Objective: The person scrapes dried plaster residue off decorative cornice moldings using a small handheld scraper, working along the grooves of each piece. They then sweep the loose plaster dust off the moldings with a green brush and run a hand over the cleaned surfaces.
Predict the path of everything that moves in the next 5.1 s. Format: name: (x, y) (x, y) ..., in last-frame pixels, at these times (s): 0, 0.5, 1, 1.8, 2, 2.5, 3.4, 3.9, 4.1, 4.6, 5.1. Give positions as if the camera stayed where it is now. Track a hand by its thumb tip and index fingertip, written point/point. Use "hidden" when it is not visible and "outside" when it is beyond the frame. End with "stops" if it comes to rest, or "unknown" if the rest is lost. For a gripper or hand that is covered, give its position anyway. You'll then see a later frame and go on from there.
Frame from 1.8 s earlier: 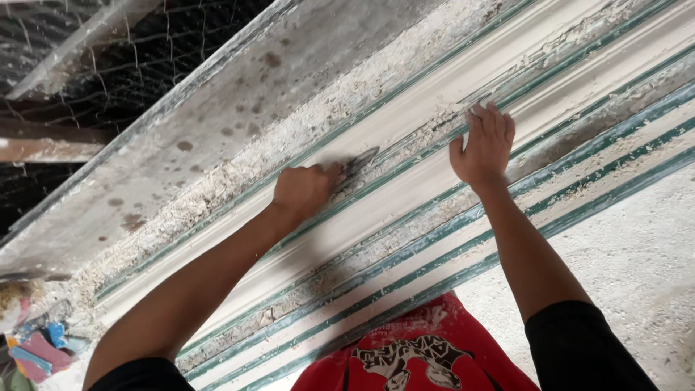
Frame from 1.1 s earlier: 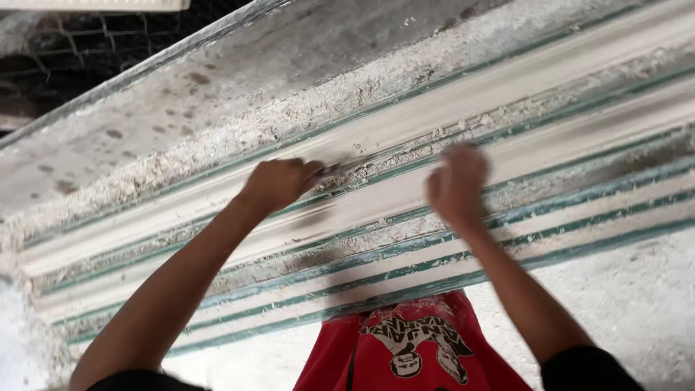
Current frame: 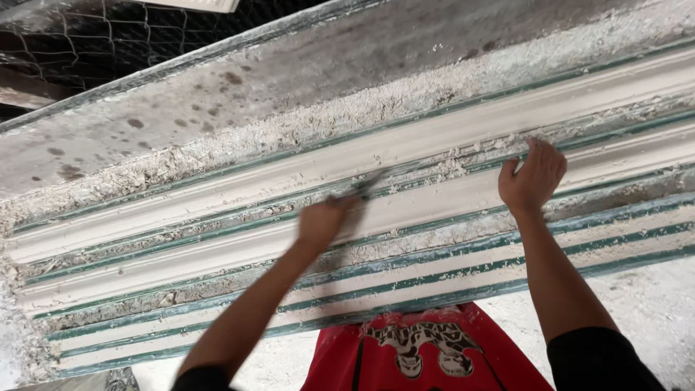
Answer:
small metal scraper with purple handle: (362, 189) (340, 185) (412, 159) (416, 156) (491, 132) (388, 178) (500, 142) (506, 144) (449, 163) (523, 151) (491, 151)
left hand: (353, 213)/(358, 201) (324, 198)/(333, 179) (386, 167)/(402, 153) (399, 162)/(415, 148) (459, 141)/(465, 136) (339, 191)/(369, 172) (471, 154)/(489, 139) (483, 156)/(496, 138) (437, 177)/(435, 163) (501, 171)/(501, 160) (481, 164)/(475, 146)
right hand: (515, 155)/(529, 135) (517, 163)/(528, 145) (514, 162)/(527, 140) (509, 162)/(520, 146) (510, 161)/(520, 147) (510, 162)/(517, 151) (491, 174)/(494, 167) (685, 104)/outside (677, 111)/(682, 104) (672, 119)/(675, 110) (672, 122)/(672, 112)

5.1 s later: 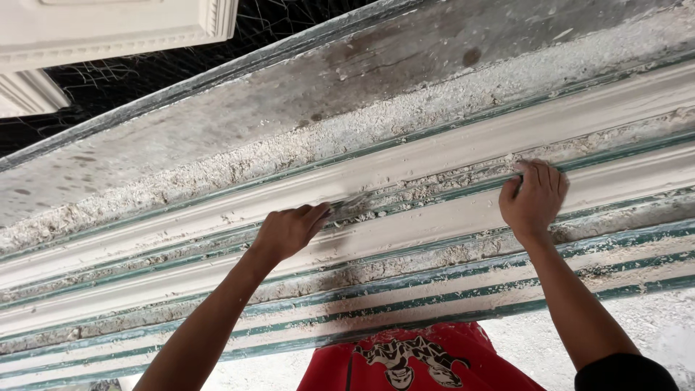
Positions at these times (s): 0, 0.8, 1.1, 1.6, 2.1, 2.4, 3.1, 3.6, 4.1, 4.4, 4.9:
small metal scraper with purple handle: (339, 209) (363, 193) (332, 201) (363, 193) (400, 181) (400, 181) (464, 163) (470, 160) (446, 168) (477, 160) (476, 164)
left hand: (325, 222)/(325, 203) (336, 200)/(350, 187) (312, 206)/(324, 194) (334, 203)/(348, 188) (366, 194)/(383, 180) (381, 199)/(389, 184) (438, 173)/(452, 159) (436, 175)/(455, 159) (423, 182)/(441, 163) (441, 178)/(455, 159) (442, 177)/(459, 160)

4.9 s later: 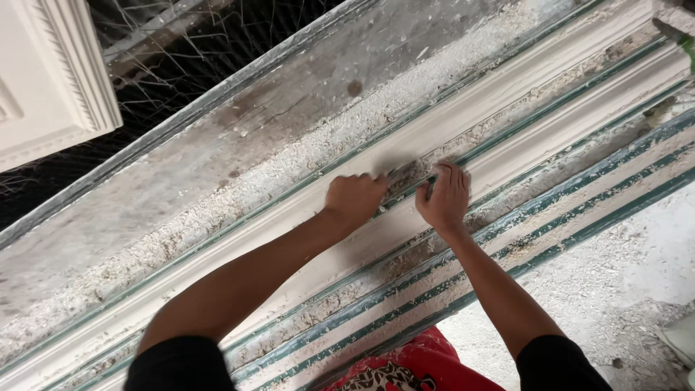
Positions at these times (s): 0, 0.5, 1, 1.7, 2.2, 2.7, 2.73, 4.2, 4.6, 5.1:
small metal scraper with purple handle: (395, 176) (400, 171) (374, 195) (412, 183) (412, 179) (391, 185) (390, 184) (387, 180) (398, 181) (415, 174)
left hand: (370, 196)/(381, 176) (376, 195)/(386, 171) (352, 220)/(360, 197) (403, 205)/(410, 194) (401, 198)/(408, 184) (388, 199)/(392, 193) (387, 198)/(392, 191) (381, 196)/(387, 185) (392, 201)/(401, 184) (403, 199)/(411, 184)
right hand: (430, 179)/(435, 168) (428, 180)/(433, 171) (428, 180)/(427, 170) (439, 180)/(440, 166) (430, 180)/(435, 167) (542, 109)/(543, 94) (543, 109)/(544, 94) (550, 109)/(546, 97) stops

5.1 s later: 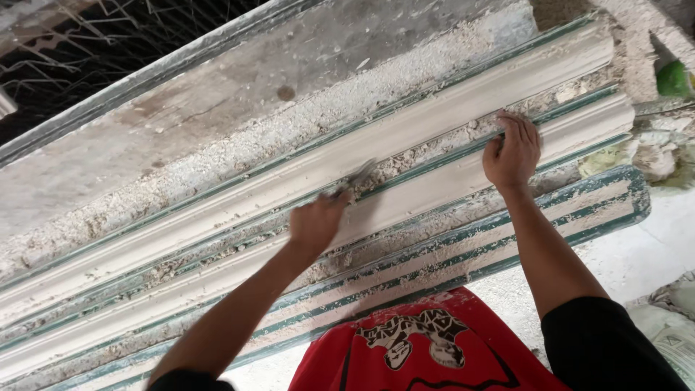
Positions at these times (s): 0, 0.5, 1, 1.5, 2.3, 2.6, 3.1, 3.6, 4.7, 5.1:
small metal scraper with purple handle: (354, 180) (391, 170) (404, 161) (407, 145) (449, 130) (418, 147) (479, 124) (542, 103) (492, 31) (523, 12)
left hand: (337, 204)/(349, 189) (374, 192)/(381, 177) (393, 183)/(402, 163) (391, 167)/(401, 154) (435, 152)/(447, 138) (403, 170)/(412, 158) (470, 147)/(479, 131) (527, 140)/(534, 117) (471, 55)/(486, 40) (506, 31)/(509, 36)
right hand: (502, 136)/(498, 122) (503, 135)/(499, 120) (498, 133)/(496, 117) (486, 128)/(491, 111) (568, 89)/(582, 66) (562, 94)/(576, 71) (561, 96)/(571, 76) (558, 98)/(569, 79) (566, 94)/(576, 78) (565, 97)/(574, 82)

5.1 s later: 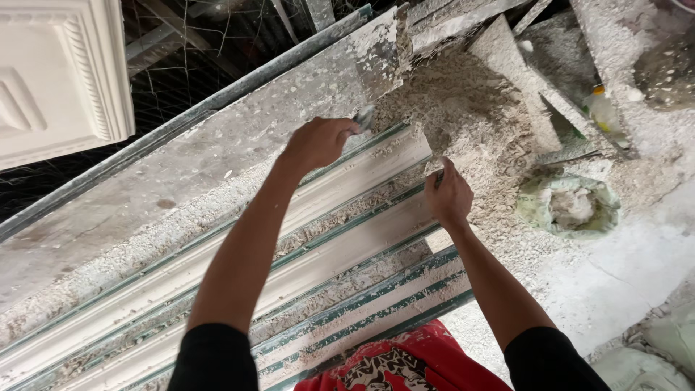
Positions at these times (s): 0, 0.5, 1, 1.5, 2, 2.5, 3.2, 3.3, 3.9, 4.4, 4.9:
small metal scraper with purple handle: (359, 121) (345, 133) (365, 130) (343, 180) (324, 222) (289, 251) outside outside outside outside outside
left hand: (347, 136)/(355, 137) (337, 138)/(344, 140) (362, 131)/(357, 132) (365, 121)/(364, 125) (330, 246)/(318, 239) (303, 266)/(289, 254) outside outside outside outside outside
right hand: (435, 173)/(445, 158) (438, 174)/(446, 159) (438, 175)/(447, 159) (438, 175)/(446, 158) (439, 172)/(438, 164) (441, 155)/(452, 161) (293, 303)/(300, 305) (252, 350)/(262, 350) outside outside outside

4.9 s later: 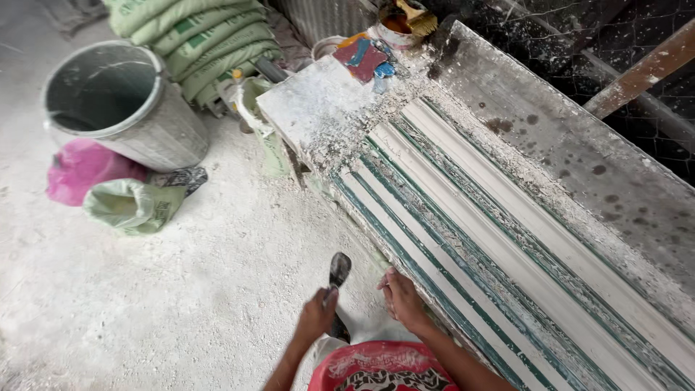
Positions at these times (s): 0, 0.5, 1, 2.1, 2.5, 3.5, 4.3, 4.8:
small metal scraper with purple handle: (337, 277) (372, 199) (383, 104) (363, 71) stops
green brush: hidden hidden outside outside outside outside (383, 137) (403, 136)
left hand: (335, 293)/(334, 295) (367, 224)/(358, 214) (370, 125)/(367, 112) (419, 202)/(442, 193) (419, 157)/(429, 144) (403, 133)/(411, 127) (382, 123)/(362, 140) (400, 124)/(387, 137)
right hand: (395, 270)/(383, 289) (408, 235)/(399, 238) (449, 227)/(438, 233) (420, 178)/(395, 172) (520, 119)/(525, 130) outside (427, 199)/(427, 200) (443, 218)/(441, 220)

